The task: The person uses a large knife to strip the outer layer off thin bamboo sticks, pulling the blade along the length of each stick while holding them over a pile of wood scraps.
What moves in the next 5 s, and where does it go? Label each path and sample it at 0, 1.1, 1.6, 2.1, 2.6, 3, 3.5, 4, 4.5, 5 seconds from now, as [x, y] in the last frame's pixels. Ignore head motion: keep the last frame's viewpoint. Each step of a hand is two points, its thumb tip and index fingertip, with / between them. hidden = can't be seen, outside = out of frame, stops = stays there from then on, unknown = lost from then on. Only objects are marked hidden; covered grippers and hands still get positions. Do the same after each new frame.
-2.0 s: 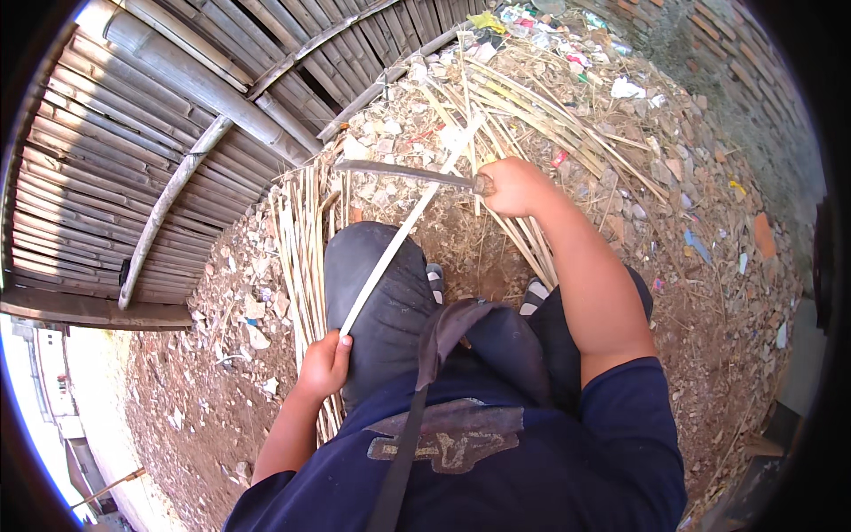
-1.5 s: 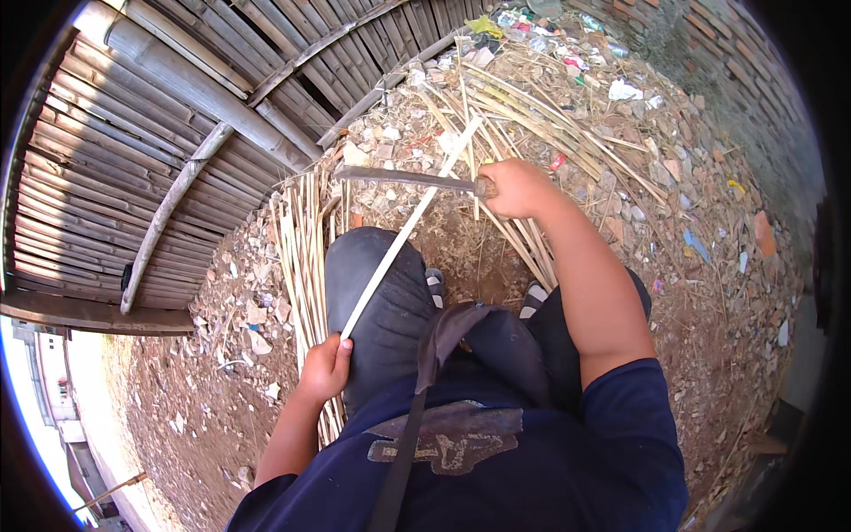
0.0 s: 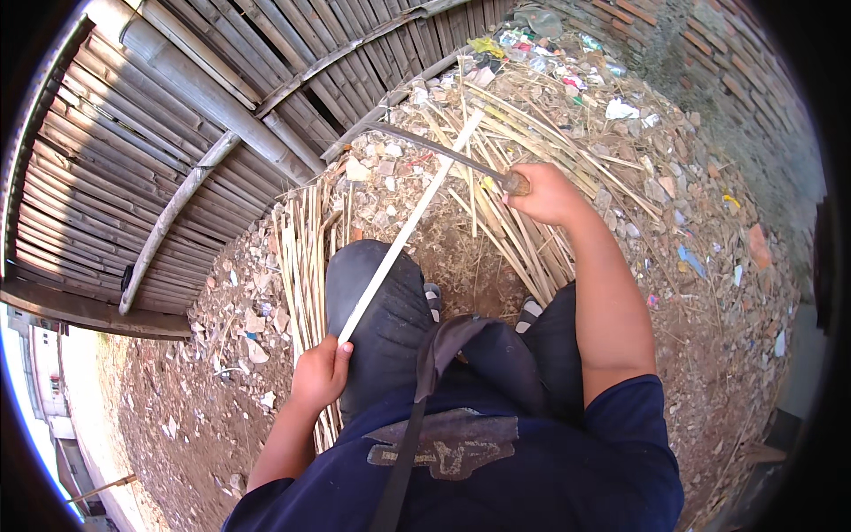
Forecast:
large knife with wooden handle: [455, 156] [436, 140] [451, 123] [397, 229] [384, 242] [382, 253] [412, 204] [411, 192] [400, 225] [422, 201]
left hand: [348, 345]/[335, 358] [340, 357]/[324, 345] [322, 359]/[316, 362] [342, 358]/[334, 372] [339, 359]/[332, 369] [340, 356]/[332, 368] [340, 347]/[330, 356] [334, 354]/[323, 363] [333, 360]/[321, 369] [324, 364]/[314, 371]
right hand: [509, 205]/[508, 179] [456, 211]/[450, 205] [485, 187]/[489, 169] [461, 251]/[458, 236] [460, 249]/[447, 232] [460, 255]/[443, 238] [477, 230]/[465, 213] [481, 223]/[472, 210] [481, 234]/[468, 219] [492, 225]/[480, 210]

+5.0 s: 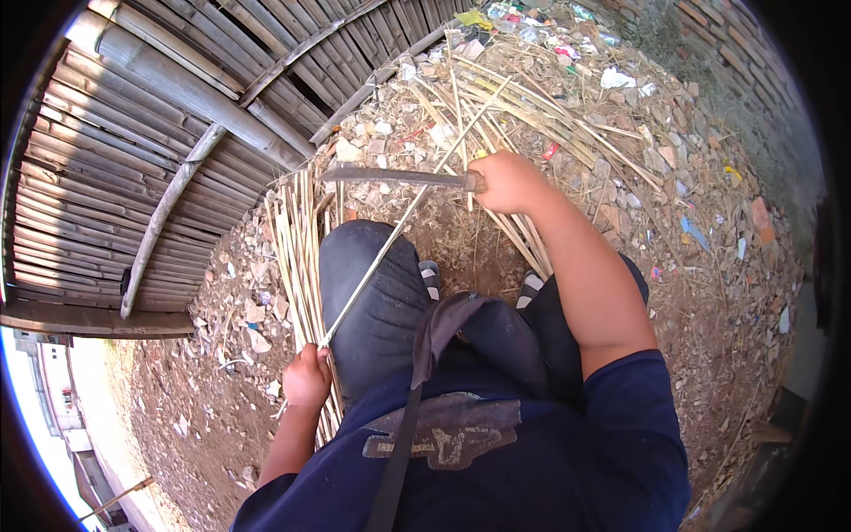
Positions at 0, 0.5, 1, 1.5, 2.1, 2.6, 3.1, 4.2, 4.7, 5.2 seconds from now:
large knife with wooden handle: [412, 177] [446, 126] [525, 43] [435, 94] [598, 45] [683, 72] [463, 78] [380, 224] [395, 193] [413, 161]
thin bamboo strip: [396, 230] [385, 229] [329, 186] [330, 135] [551, 48] [612, 69] [451, 66] [397, 240] [398, 241] [392, 228]
left hand: [323, 350]/[314, 357] [311, 354]/[302, 362] [224, 272]/[210, 280] [275, 142]/[249, 131] [496, 173]/[473, 116] [532, 165]/[531, 176] [402, 173]/[378, 196] [341, 339]/[329, 352] [341, 336]/[331, 350] [333, 333]/[325, 346]
right hand: [486, 198]/[473, 183] [507, 177]/[498, 160] [535, 141]/[546, 136] [489, 180]/[489, 169] [551, 127]/[561, 119] [621, 98]/[626, 98] [522, 156]/[527, 133] [461, 231]/[459, 218] [466, 218]/[465, 207] [478, 198]/[476, 188]

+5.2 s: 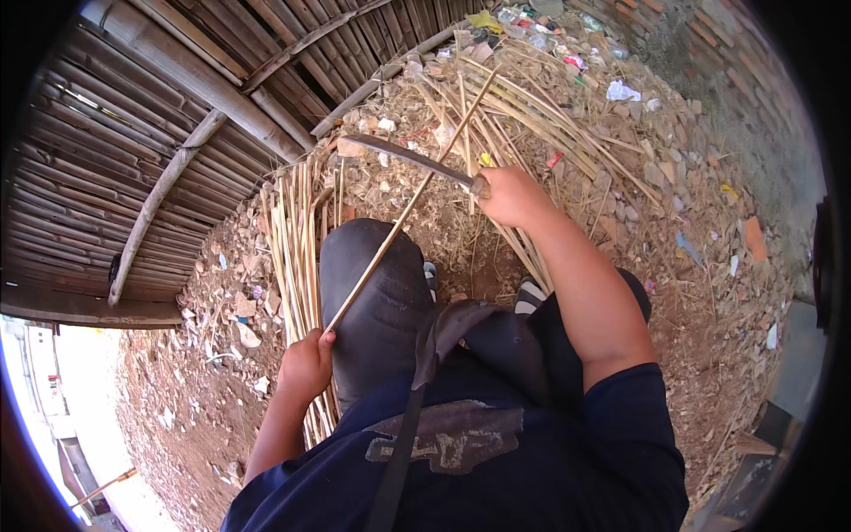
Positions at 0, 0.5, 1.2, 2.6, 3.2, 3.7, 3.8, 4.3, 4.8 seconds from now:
large knife with wooden handle: [423, 161] [408, 187] [421, 198] [392, 221] [387, 237] [438, 161] [439, 156] [437, 162] [382, 237]
right hand: [486, 203]/[484, 193] [485, 209]/[482, 200] [490, 217]/[480, 205] [476, 217]/[467, 202] [476, 215]/[468, 204] [500, 193]/[506, 179] [498, 193]/[505, 179] [497, 199]/[492, 191] [474, 215]/[467, 205]

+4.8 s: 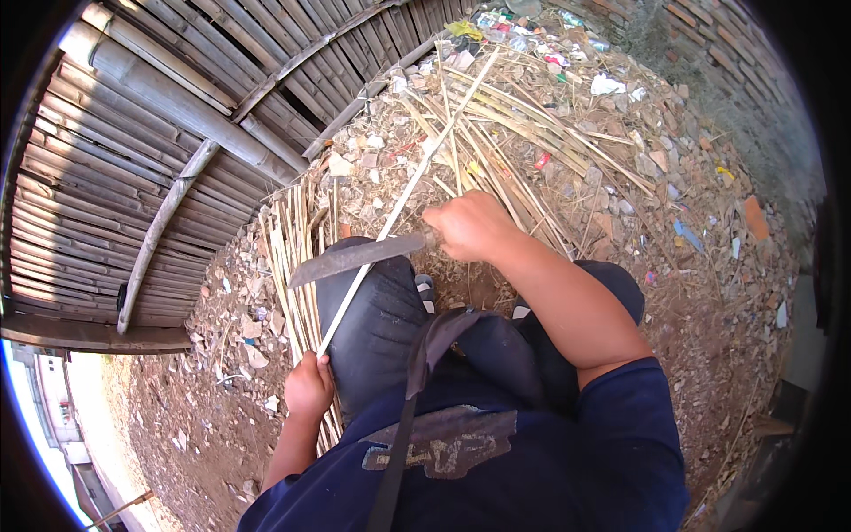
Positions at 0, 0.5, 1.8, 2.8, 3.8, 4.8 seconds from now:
large knife with wooden handle: [372, 253] [382, 229] [382, 220] [399, 174] [424, 178] [408, 161]
right hand: [460, 225]/[453, 216] [458, 233]/[449, 221] [457, 228]/[451, 217] [473, 210]/[462, 191] [486, 205]/[480, 195] [483, 199]/[478, 185]

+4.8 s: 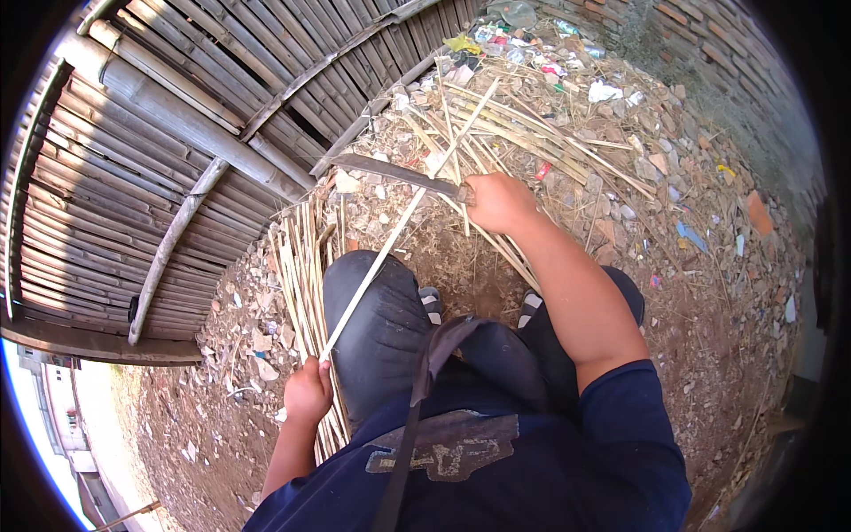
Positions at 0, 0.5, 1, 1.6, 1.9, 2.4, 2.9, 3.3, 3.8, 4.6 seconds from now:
large knife with wooden handle: [410, 176] [373, 252] [418, 179] [372, 251] [416, 191] [406, 174] [433, 191] [426, 161] [420, 181] [408, 175]
left hand: [325, 361]/[316, 371] [332, 359]/[322, 368] [328, 348]/[319, 359] [333, 349]/[327, 361] [329, 357]/[321, 366] [330, 357]/[322, 365] [329, 355]/[322, 363] [330, 351]/[324, 360] [330, 351]/[324, 361] [337, 335]/[329, 342]
right hand: [483, 210]/[478, 196] [450, 251]/[439, 240] [484, 207]/[481, 197] [448, 250]/[440, 238] [481, 215]/[474, 206] [469, 215]/[462, 197] [491, 211]/[486, 203] [475, 211]/[472, 199] [483, 211]/[474, 203] [476, 202]/[474, 189]

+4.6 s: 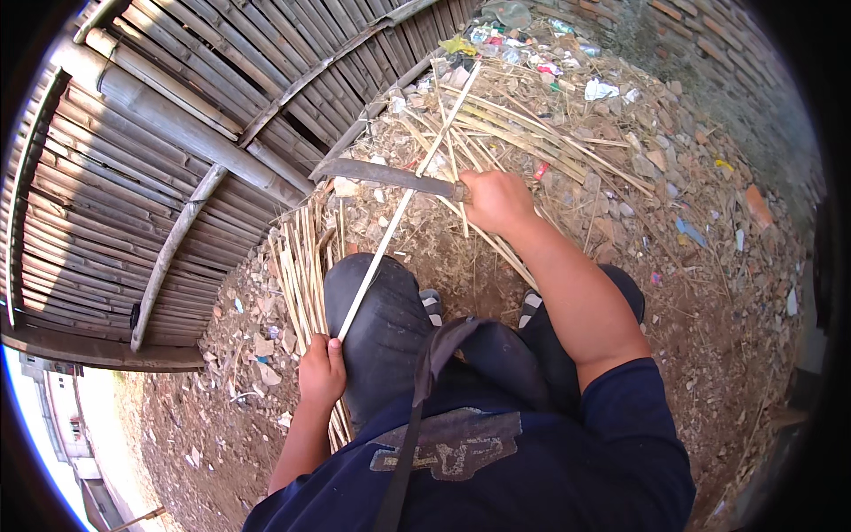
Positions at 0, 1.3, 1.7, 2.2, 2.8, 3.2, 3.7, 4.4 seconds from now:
large knife with wooden handle: [406, 180] [413, 198] [414, 192] [424, 197] [392, 235] [404, 197] [419, 178] [427, 170]
thin bamboo strip: [392, 227] [400, 249] [404, 245] [403, 250] [396, 238] [396, 235] [399, 246] [395, 240]
left hand: [338, 339]/[330, 346] [338, 349]/[331, 364] [340, 346]/[333, 359] [342, 347]/[334, 360] [341, 350]/[334, 362] [341, 347]/[332, 361] [341, 344]/[333, 355] [334, 333]/[335, 349]
right hand: [474, 205]/[472, 192] [472, 216]/[466, 209] [477, 217]/[471, 209] [488, 216]/[483, 208] [465, 237]/[458, 231] [477, 217]/[468, 210] [479, 215]/[473, 207] [487, 210]/[484, 205]

